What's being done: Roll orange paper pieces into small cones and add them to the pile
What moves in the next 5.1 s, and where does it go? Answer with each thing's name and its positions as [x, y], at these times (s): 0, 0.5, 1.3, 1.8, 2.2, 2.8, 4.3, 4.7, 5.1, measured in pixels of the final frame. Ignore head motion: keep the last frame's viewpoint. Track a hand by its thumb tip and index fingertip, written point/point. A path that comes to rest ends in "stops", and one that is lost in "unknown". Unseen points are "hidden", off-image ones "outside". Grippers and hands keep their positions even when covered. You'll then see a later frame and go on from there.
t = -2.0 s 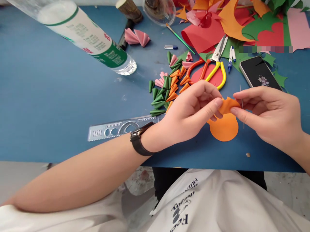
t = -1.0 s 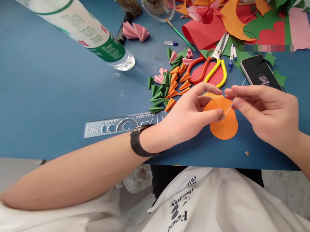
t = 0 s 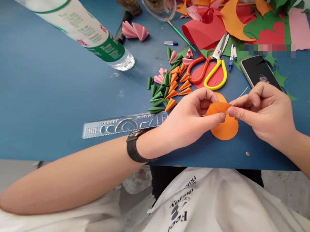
left hand: [232, 121]/[218, 107] [232, 121]/[219, 105] [240, 128]/[224, 108] [240, 124]/[226, 111] [236, 126]/[224, 111] [234, 128]/[227, 113] [229, 125]/[222, 124] [230, 127]/[225, 126] [231, 121]/[228, 123]
right hand: [225, 110]/[256, 109] [223, 111]/[259, 115] [227, 118]/[263, 116] [234, 112]/[232, 107] [229, 116]/[230, 117] [228, 118]/[232, 119] [226, 117]/[231, 121] [226, 118]/[231, 123] [224, 118]/[238, 121]

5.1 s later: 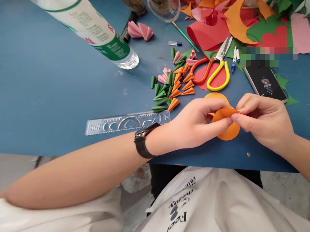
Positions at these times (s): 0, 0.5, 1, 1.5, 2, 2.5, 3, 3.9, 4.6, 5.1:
thin metal needle: [244, 99] [246, 98] [248, 109] [252, 110] [256, 112] [249, 112] [247, 109] [246, 114] hidden hidden
left hand: [233, 122]/[230, 123] [227, 117]/[227, 122] [230, 120]/[230, 127] [227, 117]/[228, 125] [227, 117]/[232, 123] [222, 116]/[227, 121] [224, 118]/[229, 124] [228, 121]/[231, 130] [224, 116]/[228, 120] [223, 115]/[227, 117]
right hand: [226, 118]/[240, 121] [226, 114]/[231, 114] [227, 120]/[245, 124] [230, 115]/[232, 117] [232, 118]/[238, 124] [229, 118]/[230, 120] [226, 120]/[230, 120] [228, 122]/[240, 125] [230, 106]/[232, 107] [229, 110]/[232, 108]

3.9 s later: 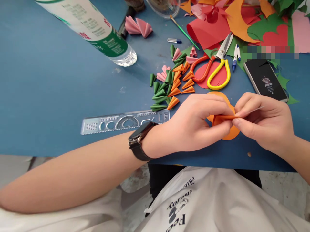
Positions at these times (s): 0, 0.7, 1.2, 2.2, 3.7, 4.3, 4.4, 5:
orange paper piece: [223, 119] [221, 111] [221, 110] [223, 109] [226, 113] [225, 112] [221, 107] [223, 115]
thin metal needle: [248, 113] hidden hidden [240, 103] hidden hidden [228, 109] [220, 101]
left hand: [229, 120]/[232, 130] [224, 116]/[229, 120] [224, 114]/[228, 117] [231, 116]/[227, 110] [230, 118]/[230, 121] [232, 119]/[228, 120] [231, 114]/[229, 115] [229, 105]/[227, 110]
right hand: [230, 121]/[241, 125] [232, 105]/[233, 106] [230, 110]/[233, 107] [229, 107]/[238, 101] [231, 110]/[235, 116] [227, 112]/[233, 113] [226, 111]/[232, 109] [229, 111]/[229, 115]

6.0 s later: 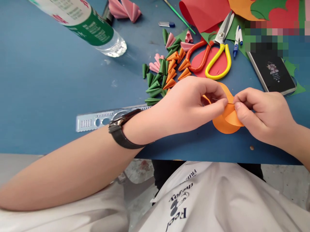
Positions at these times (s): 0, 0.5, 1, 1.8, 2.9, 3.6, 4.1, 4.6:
orange paper piece: [231, 113] [231, 110] [231, 114] [234, 118] [233, 115] [221, 103] stops
thin metal needle: [224, 102] [219, 101] [219, 103] [218, 107] [218, 101] [231, 89] [239, 93] [241, 91]
left hand: [224, 103]/[224, 110] [216, 103]/[216, 108] [217, 105]/[217, 110] [223, 110]/[221, 115] [227, 111]/[219, 118] [226, 99]/[227, 106] [227, 102]/[229, 107] [228, 105]/[228, 110]
right hand: [237, 106]/[237, 113] [236, 103]/[243, 109] [231, 104]/[232, 109] [226, 108]/[234, 114] [227, 105]/[232, 109] [230, 106]/[230, 107] [230, 104]/[227, 108] [224, 108]/[228, 110]

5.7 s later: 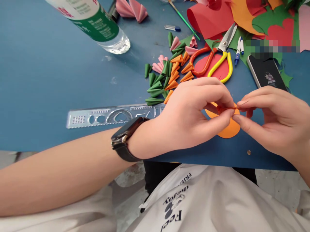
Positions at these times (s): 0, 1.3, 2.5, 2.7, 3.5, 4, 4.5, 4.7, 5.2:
orange paper piece: [223, 110] [224, 110] [231, 108] [232, 110] [235, 109] [235, 108] [236, 107] [236, 109] [238, 114]
thin metal needle: [244, 102] hidden [259, 103] [259, 104] [257, 103] [255, 101] hidden hidden hidden
left hand: [231, 111]/[231, 119] [230, 113]/[230, 119] [239, 123]/[220, 108] [236, 121]/[223, 119] [234, 123]/[227, 120] [230, 119]/[227, 119] [232, 120]/[230, 120] [231, 120]/[231, 121] [226, 126]/[238, 128]
right hand: [230, 119]/[231, 114] [232, 112]/[234, 112] [237, 114]/[259, 111] [237, 115]/[272, 114] [241, 115]/[279, 132] [240, 112]/[267, 129] [238, 116]/[260, 126] [240, 114]/[268, 130] [237, 124]/[254, 118]

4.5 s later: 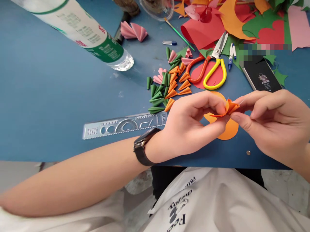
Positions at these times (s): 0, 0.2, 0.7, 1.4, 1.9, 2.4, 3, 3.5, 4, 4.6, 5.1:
orange paper piece: [228, 110] [228, 111] [230, 116] [230, 117] [223, 100] [237, 113] [230, 105] [228, 103] [227, 106] [224, 109] [226, 109]
thin metal needle: hidden hidden hidden hidden [254, 103] [252, 102] [246, 101] [242, 100] [244, 104] [240, 103] [244, 106]
left hand: [226, 122]/[222, 122] [225, 122]/[224, 124] [221, 128]/[230, 130] [228, 125]/[234, 123] [216, 102]/[221, 108] [226, 111]/[228, 126] [233, 116]/[213, 107] [234, 115]/[211, 98] [239, 122]/[223, 102] [243, 119]/[228, 120] [254, 122]/[233, 120]
right hand: [230, 118]/[250, 126] [233, 116]/[258, 130] [230, 126]/[241, 119] [236, 118]/[239, 121] [253, 96]/[262, 94] [240, 110]/[247, 105] [235, 110]/[244, 105] [228, 114]/[240, 100] [230, 115]/[241, 100] [229, 113]/[232, 106] [230, 119]/[240, 118]

